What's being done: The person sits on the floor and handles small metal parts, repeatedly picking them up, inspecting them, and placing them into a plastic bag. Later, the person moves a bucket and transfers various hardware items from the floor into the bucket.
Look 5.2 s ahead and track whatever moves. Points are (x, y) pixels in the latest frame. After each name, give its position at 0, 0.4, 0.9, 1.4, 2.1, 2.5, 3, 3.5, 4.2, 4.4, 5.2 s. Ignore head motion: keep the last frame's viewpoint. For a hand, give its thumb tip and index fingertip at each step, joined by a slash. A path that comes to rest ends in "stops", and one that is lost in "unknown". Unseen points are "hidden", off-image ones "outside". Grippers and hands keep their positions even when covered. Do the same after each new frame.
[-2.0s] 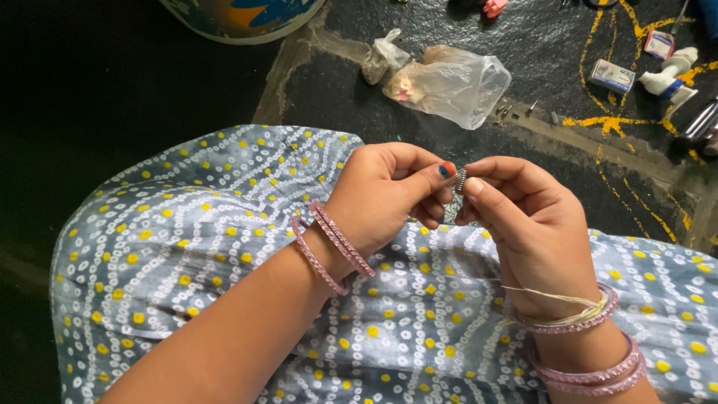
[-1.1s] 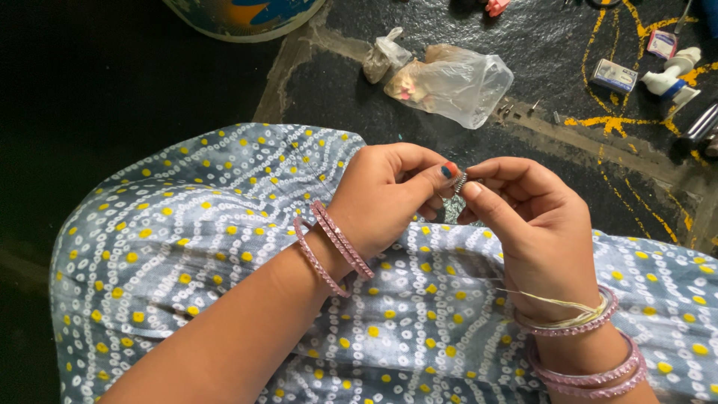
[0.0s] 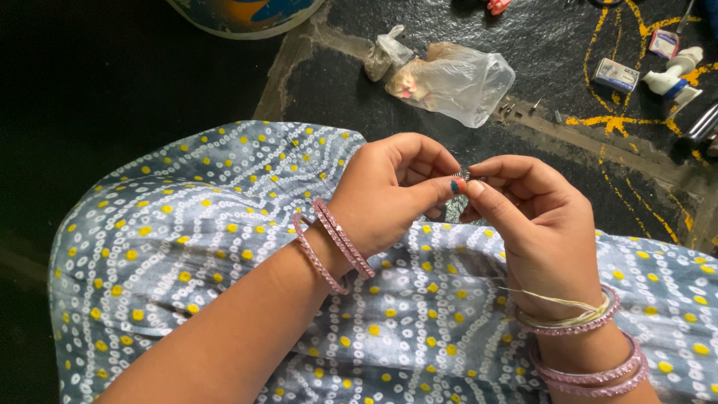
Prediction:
left hand: (456, 181)/(457, 172) (452, 173)/(459, 173) (456, 179)/(458, 169) (455, 174)/(461, 172) (464, 187)/(461, 171) (456, 175)/(460, 174) (452, 170)/(462, 172) (454, 181)/(458, 169) (450, 170)/(458, 167) (455, 177)/(461, 172) (449, 164)/(461, 158)

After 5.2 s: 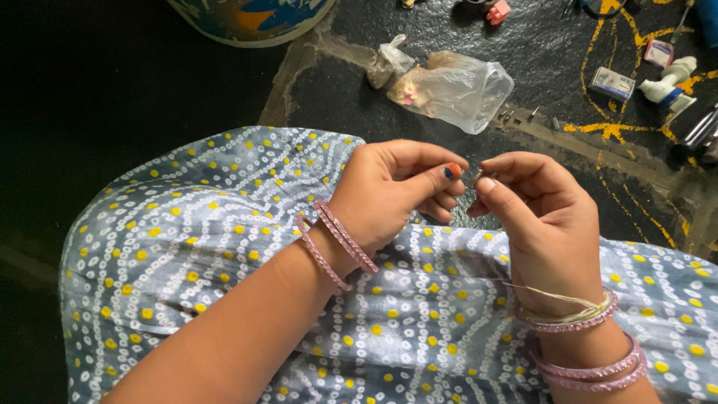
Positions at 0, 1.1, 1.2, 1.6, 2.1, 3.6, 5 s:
small silver screw-like metal part: (477, 176) (496, 163) (494, 165) (451, 165) (454, 177) (461, 176) (421, 127)
small dark metal nut: hidden hidden hidden (467, 168) (466, 179) (469, 175) (582, 133)
left hand: (451, 169)/(462, 163) (425, 136)/(446, 135) (426, 139)/(449, 137) (453, 171)/(462, 149) (447, 172)/(457, 156) (452, 170)/(459, 167) (410, 122)/(410, 113)
right hand: (489, 185)/(488, 168) (513, 171)/(505, 151) (510, 171)/(505, 151) (478, 181)/(473, 167) (473, 186)/(470, 168) (479, 184)/(474, 168) (590, 142)/(593, 132)

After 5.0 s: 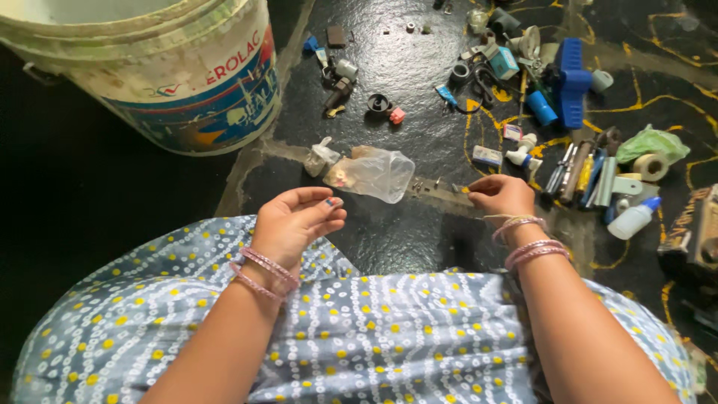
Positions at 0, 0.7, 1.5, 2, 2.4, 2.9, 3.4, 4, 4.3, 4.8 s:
small silver screw-like metal part: (340, 203) (348, 206) (361, 221) (373, 239) (381, 237) (377, 234) (382, 232) stops
small dark metal nut: (466, 190) (463, 188) (448, 190) stops
left hand: (331, 201)/(331, 194) (339, 203)/(339, 196) (349, 220)/(351, 211) (364, 239)/(365, 230) (371, 238)/(374, 229) (369, 234)/(373, 223) stops
right hand: (472, 196)/(473, 188) (469, 186)/(470, 184) (487, 197)/(489, 188) (382, 261)/(384, 245) (382, 249)/(381, 238) (386, 240)/(382, 234) (387, 238)/(379, 234) (395, 234)/(381, 231) stops

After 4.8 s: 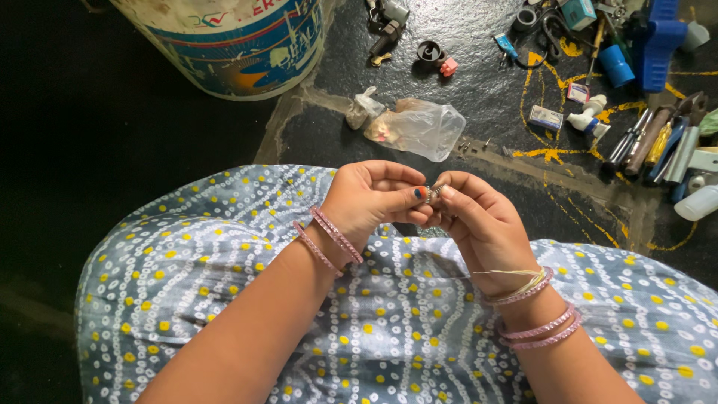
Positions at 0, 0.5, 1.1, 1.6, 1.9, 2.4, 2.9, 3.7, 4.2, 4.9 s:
right hand: (450, 190)/(436, 186) (447, 190)/(436, 184) (432, 202)/(435, 192) (439, 197)/(434, 188) (441, 196)/(436, 186) (443, 195)/(438, 185) (441, 196)/(443, 176) (441, 197)/(442, 182) (439, 195)/(438, 184) (443, 188)/(435, 191)

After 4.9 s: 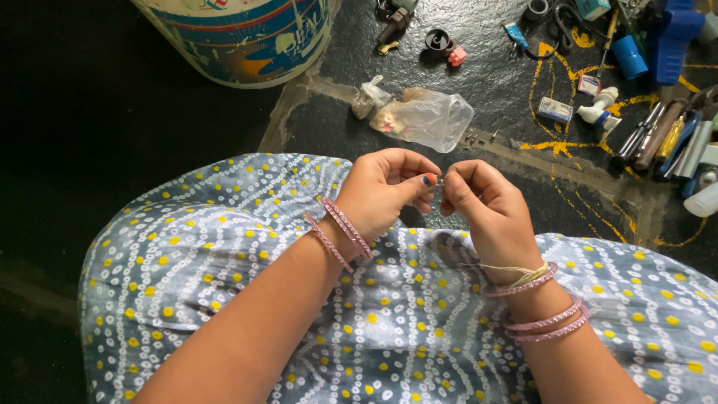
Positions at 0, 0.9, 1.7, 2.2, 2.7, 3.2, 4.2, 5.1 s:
right hand: (452, 180)/(444, 184) (438, 193)/(448, 171) (444, 188)/(448, 172) (453, 186)/(455, 167) (441, 197)/(449, 179) (450, 192)/(448, 175) (438, 194)/(453, 172) (457, 182)/(473, 158)

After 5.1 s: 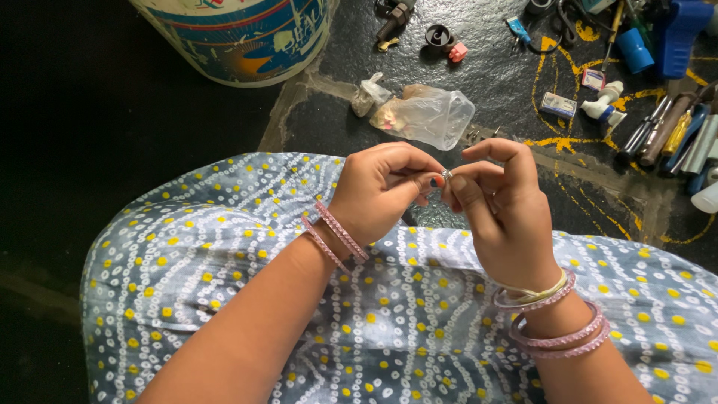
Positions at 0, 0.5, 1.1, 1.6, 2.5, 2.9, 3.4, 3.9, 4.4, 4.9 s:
right hand: (457, 180)/(473, 155) (458, 181)/(457, 167) (452, 191)/(459, 174) (454, 189)/(462, 172) (449, 184)/(448, 177) (446, 184)/(451, 176) (443, 184)/(447, 165) (450, 180)/(444, 171) (448, 181)/(449, 171) (447, 188)/(466, 168)

